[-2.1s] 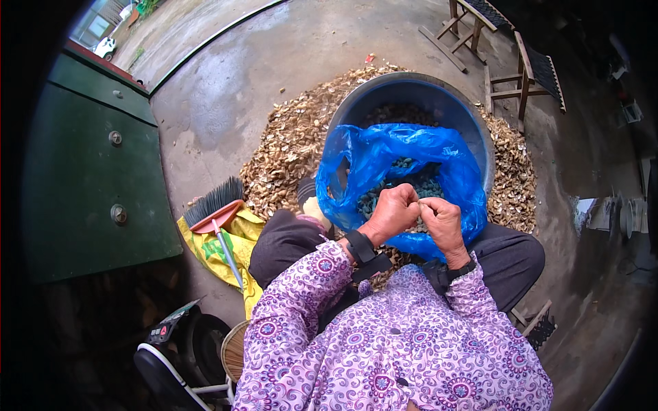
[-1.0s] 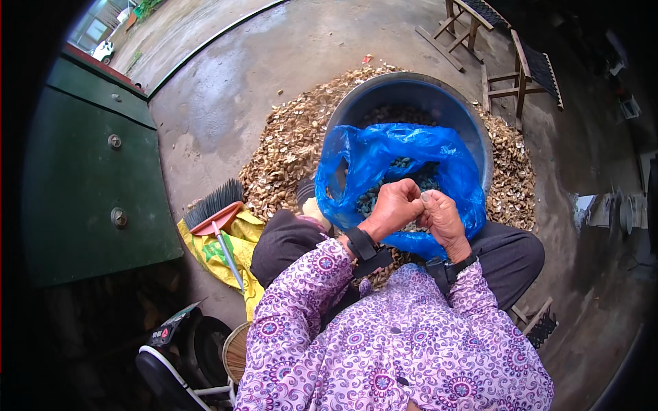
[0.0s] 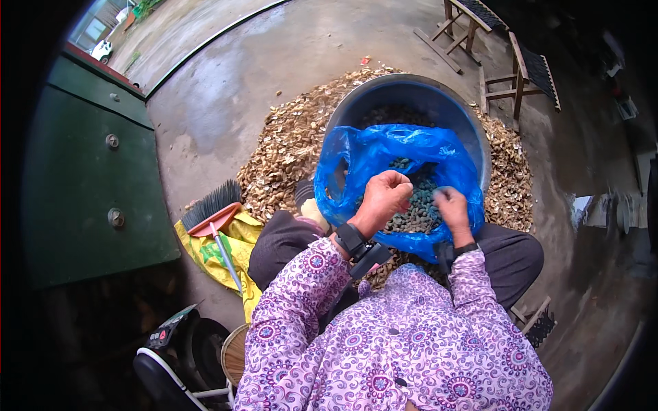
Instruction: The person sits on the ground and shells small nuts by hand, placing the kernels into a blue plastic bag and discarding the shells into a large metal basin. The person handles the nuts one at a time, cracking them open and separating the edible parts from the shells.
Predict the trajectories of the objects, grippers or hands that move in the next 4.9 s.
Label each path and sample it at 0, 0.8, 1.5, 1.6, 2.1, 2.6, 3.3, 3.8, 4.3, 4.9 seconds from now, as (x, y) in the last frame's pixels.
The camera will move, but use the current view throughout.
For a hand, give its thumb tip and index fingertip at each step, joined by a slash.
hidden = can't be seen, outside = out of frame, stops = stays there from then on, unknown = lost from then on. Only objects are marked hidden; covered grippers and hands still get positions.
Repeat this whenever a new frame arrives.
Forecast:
peanut pod: hidden hidden (416, 196) (411, 195) (411, 198) (411, 203) (415, 206) (430, 199) hidden hidden
left hand: (412, 188)/(410, 186) (408, 190)/(407, 189) (406, 190)/(405, 191) (408, 192)/(405, 194) (410, 194)/(409, 195) (413, 205)/(410, 201) (413, 210)/(411, 211) (410, 200)/(408, 202) (430, 204)/(428, 196) (417, 203)/(416, 199)
right hand: (437, 192)/(437, 189) (437, 201)/(436, 196) (419, 199)/(419, 191) (415, 203)/(415, 188) (416, 203)/(412, 195) (417, 208)/(414, 204) (417, 208)/(416, 204) (433, 200)/(429, 200) (476, 186)/(467, 188) (422, 215)/(427, 204)

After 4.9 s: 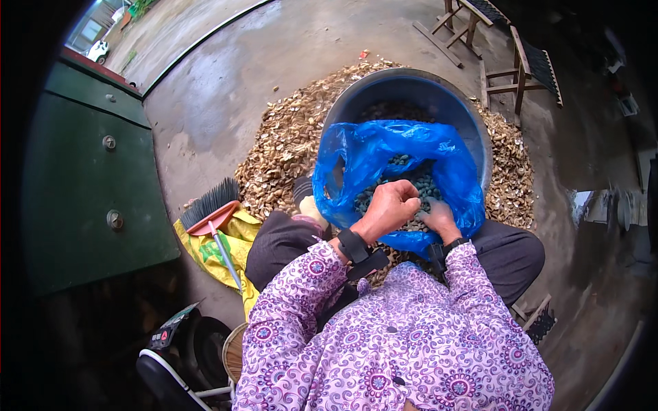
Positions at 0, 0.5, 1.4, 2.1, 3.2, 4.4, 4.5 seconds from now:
left hand: (417, 201)/(416, 196) (415, 201)/(414, 197) (408, 196)/(405, 193) (419, 197)/(416, 194) (416, 207)/(412, 208) (412, 184)/(413, 180) (412, 185)/(412, 180)
right hand: (422, 212)/(427, 201) (425, 197)/(424, 191) (414, 203)/(415, 196) (422, 201)/(417, 195) (418, 210)/(417, 205) (513, 181)/(496, 173) (505, 180)/(487, 173)

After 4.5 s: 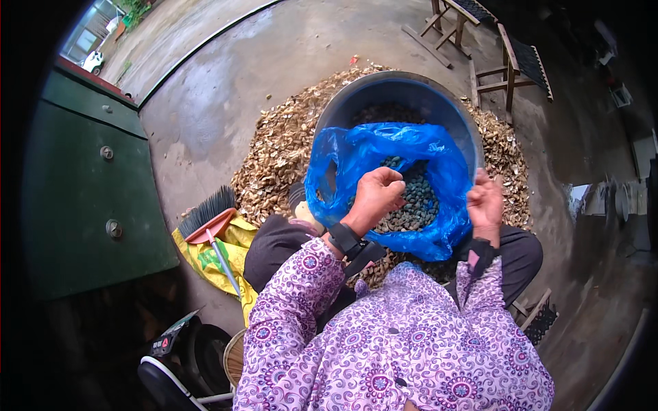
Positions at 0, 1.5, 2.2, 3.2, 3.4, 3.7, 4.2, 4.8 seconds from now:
peanut pod: hidden (409, 196) (411, 206) (413, 209) (416, 207) (417, 203) (427, 192) hidden
left hand: (404, 185)/(404, 180) (409, 197)/(407, 194) (412, 207)/(408, 203) (412, 209)/(408, 210) (413, 207)/(409, 208) (412, 208)/(412, 206) (415, 200)/(421, 192) (400, 194)/(401, 189)
right hand: (498, 176)/(479, 170) (414, 200)/(414, 185) (415, 208)/(410, 207) (417, 208)/(413, 209) (418, 206)/(413, 209) (423, 205)/(419, 200) (439, 195)/(435, 190) (415, 203)/(414, 198)

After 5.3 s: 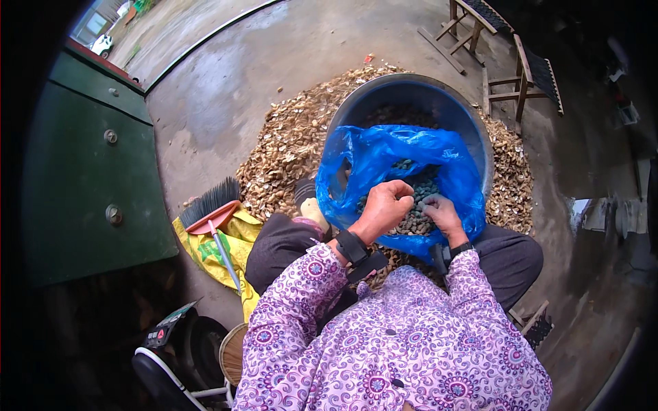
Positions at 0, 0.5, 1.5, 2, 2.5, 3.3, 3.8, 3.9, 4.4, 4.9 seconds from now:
peanut pod: hidden (426, 201) (421, 211) (424, 208) (423, 214) (436, 206) hidden hidden hidden hidden
left hand: (411, 199)/(413, 194) (429, 203)/(424, 203) (423, 214)/(419, 213) (424, 214)/(419, 212) (424, 221)/(419, 218) (423, 207)/(419, 207) (426, 206)/(426, 206) (424, 206)/(424, 205) (417, 209)/(416, 209) (414, 197)/(411, 201)
right hand: (424, 206)/(424, 204) (432, 203)/(427, 195) (426, 215)/(423, 210) (428, 214)/(425, 207) (427, 219)/(423, 213) (438, 205)/(433, 205) (503, 185)/(495, 182) (461, 191)/(457, 190) (417, 214)/(421, 212) (419, 206)/(423, 204)

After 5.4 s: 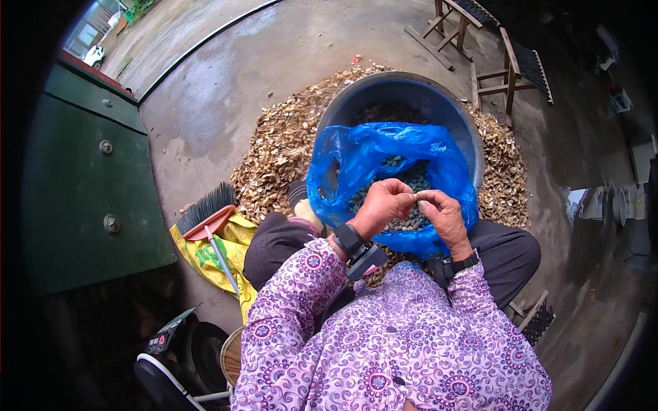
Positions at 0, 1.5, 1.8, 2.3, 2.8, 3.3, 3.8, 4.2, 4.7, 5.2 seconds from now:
left hand: (415, 197)/(414, 197) (412, 199)/(409, 199) (417, 206)/(414, 205) (406, 191)/(405, 186) (394, 194)/(396, 192) (410, 197)/(409, 194) (397, 201)/(397, 200) (360, 161)/(362, 157) (358, 171)/(359, 171) (381, 182)/(380, 181)
right hand: (421, 205)/(419, 198) (428, 201)/(424, 201) (420, 205)/(414, 207) (437, 190)/(433, 187) (425, 200)/(424, 181) (396, 221)/(391, 209) (421, 192)/(421, 184) (416, 202)/(418, 192) (376, 289)/(379, 268) (418, 192)/(419, 186)

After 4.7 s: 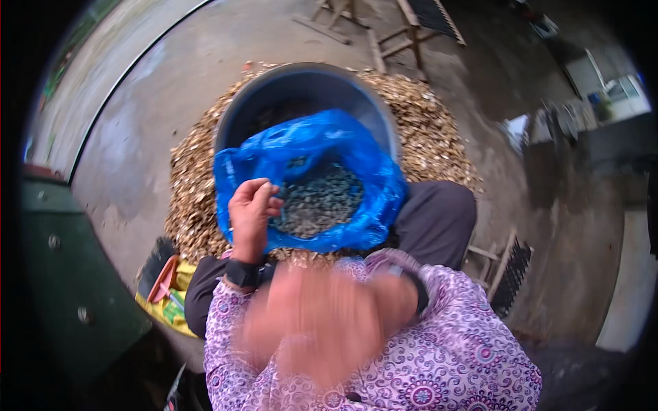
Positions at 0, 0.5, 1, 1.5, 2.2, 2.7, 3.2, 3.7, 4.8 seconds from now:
peanut pod: hidden hidden hidden (321, 180) (305, 193) (330, 194) (336, 198) hidden (413, 210)
left hand: (268, 182)/(270, 181) (293, 186)/(294, 185) (340, 225)/(340, 223) (288, 185)/(287, 178) (303, 195)/(303, 192) (331, 197)/(330, 195) (341, 199)/(335, 197) (327, 194)/(324, 191) (412, 211)/(410, 207)
right hand: (286, 320)/(278, 300) (347, 178)/(347, 171) (355, 184)/(355, 178) (325, 183)/(322, 180) (316, 197)/(308, 200) (341, 196)/(334, 198) (343, 200)/(336, 201) (569, 146)/(536, 98) (437, 215)/(432, 184)

